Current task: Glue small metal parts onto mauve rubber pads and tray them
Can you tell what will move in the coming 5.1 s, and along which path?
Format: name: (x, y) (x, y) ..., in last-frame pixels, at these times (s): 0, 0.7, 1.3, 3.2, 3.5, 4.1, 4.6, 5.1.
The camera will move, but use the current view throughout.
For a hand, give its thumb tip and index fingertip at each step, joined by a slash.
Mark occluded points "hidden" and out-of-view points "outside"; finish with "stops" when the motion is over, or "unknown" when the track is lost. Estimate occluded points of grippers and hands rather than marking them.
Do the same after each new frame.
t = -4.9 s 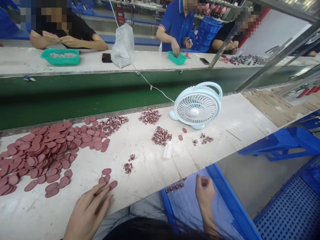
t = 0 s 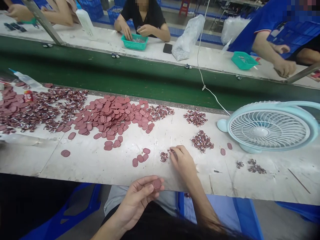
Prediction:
mauve oval rubber pad: (157, 184) (170, 189) (172, 190) (216, 200) (214, 199) (214, 200) (207, 199) hidden
mauve oval rubber pad: (146, 151) (146, 151) (146, 151) (149, 150) (150, 153) (144, 158) (143, 163) (159, 183)
small shiny metal part: (170, 151) (173, 187) (174, 187) (215, 197) (213, 197) (213, 198) (207, 197) hidden
left hand: (155, 184)/(159, 178) (167, 195)/(167, 185) (170, 195)/(168, 196) (152, 152)/(151, 148) (155, 158)/(152, 150) (149, 159)/(146, 153) (147, 164)/(144, 157) (158, 183)/(161, 176)
right hand: (171, 151)/(169, 149) (172, 192)/(169, 189) (173, 193)/(171, 189) (214, 196)/(214, 195) (210, 194)/(211, 193) (209, 195)/(210, 194) (206, 192)/(206, 191) (233, 196)/(216, 197)

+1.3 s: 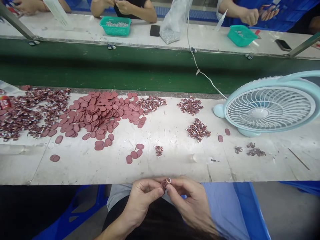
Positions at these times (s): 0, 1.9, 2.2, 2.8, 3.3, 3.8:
mauve oval rubber pad: (166, 184) (216, 187) (214, 186) (214, 186) (207, 186) hidden
mauve oval rubber pad: (140, 146) (141, 145) (141, 149) (134, 155) (134, 160) (153, 179)
small shiny metal part: (168, 181) (215, 184) (213, 184) (213, 185) (207, 185) hidden
left hand: (164, 190)/(162, 191) (144, 147)/(143, 143) (146, 153)/(143, 146) (138, 156)/(136, 150) (137, 161)/(135, 154) (152, 178)/(154, 171)
right hand: (167, 188)/(164, 183) (214, 183)/(214, 182) (210, 181)/(211, 180) (209, 182)/(210, 181) (206, 179)/(206, 178) (231, 183)/(214, 186)

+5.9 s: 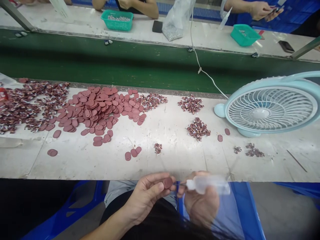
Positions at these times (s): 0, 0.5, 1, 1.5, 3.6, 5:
translucent glue bottle: (209, 185) (198, 159) stops
mauve oval rubber pad: (167, 183) (152, 176) (146, 175) (161, 183) (207, 189) hidden
mauve oval rubber pad: (134, 153) (134, 153) (134, 153) (134, 153) hidden (158, 179)
small shiny metal part: hidden hidden (166, 158) (164, 181) (206, 187) hidden
left hand: (165, 183)/(169, 176) (150, 176)/(155, 169) (144, 175)/(149, 168) (159, 187)/(159, 180) unknown
right hand: (214, 176)/(198, 170) (187, 162)/(173, 161) (165, 161)/(167, 162) (163, 187)/(159, 182) (205, 186)/(205, 184) (224, 178)/(199, 173)

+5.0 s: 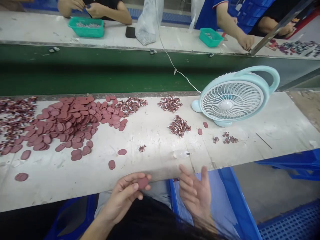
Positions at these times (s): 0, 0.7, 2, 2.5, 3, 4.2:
translucent glue bottle: (180, 155) (179, 179) hidden hidden (173, 176) (166, 148)
mauve oval rubber pad: (142, 182) (152, 182) (147, 187) (136, 185) (138, 183) (124, 179)
small shiny metal part: (142, 149) (142, 149) (142, 149) (142, 149) (142, 149) (150, 163)
left hand: (140, 182)/(144, 175) (151, 181)/(152, 179) (147, 188)/(151, 181) (135, 185)/(143, 179) (136, 185)/(142, 178) (122, 179)/(127, 173)
right hand: (203, 167)/(182, 168) (178, 180)/(168, 176) unknown

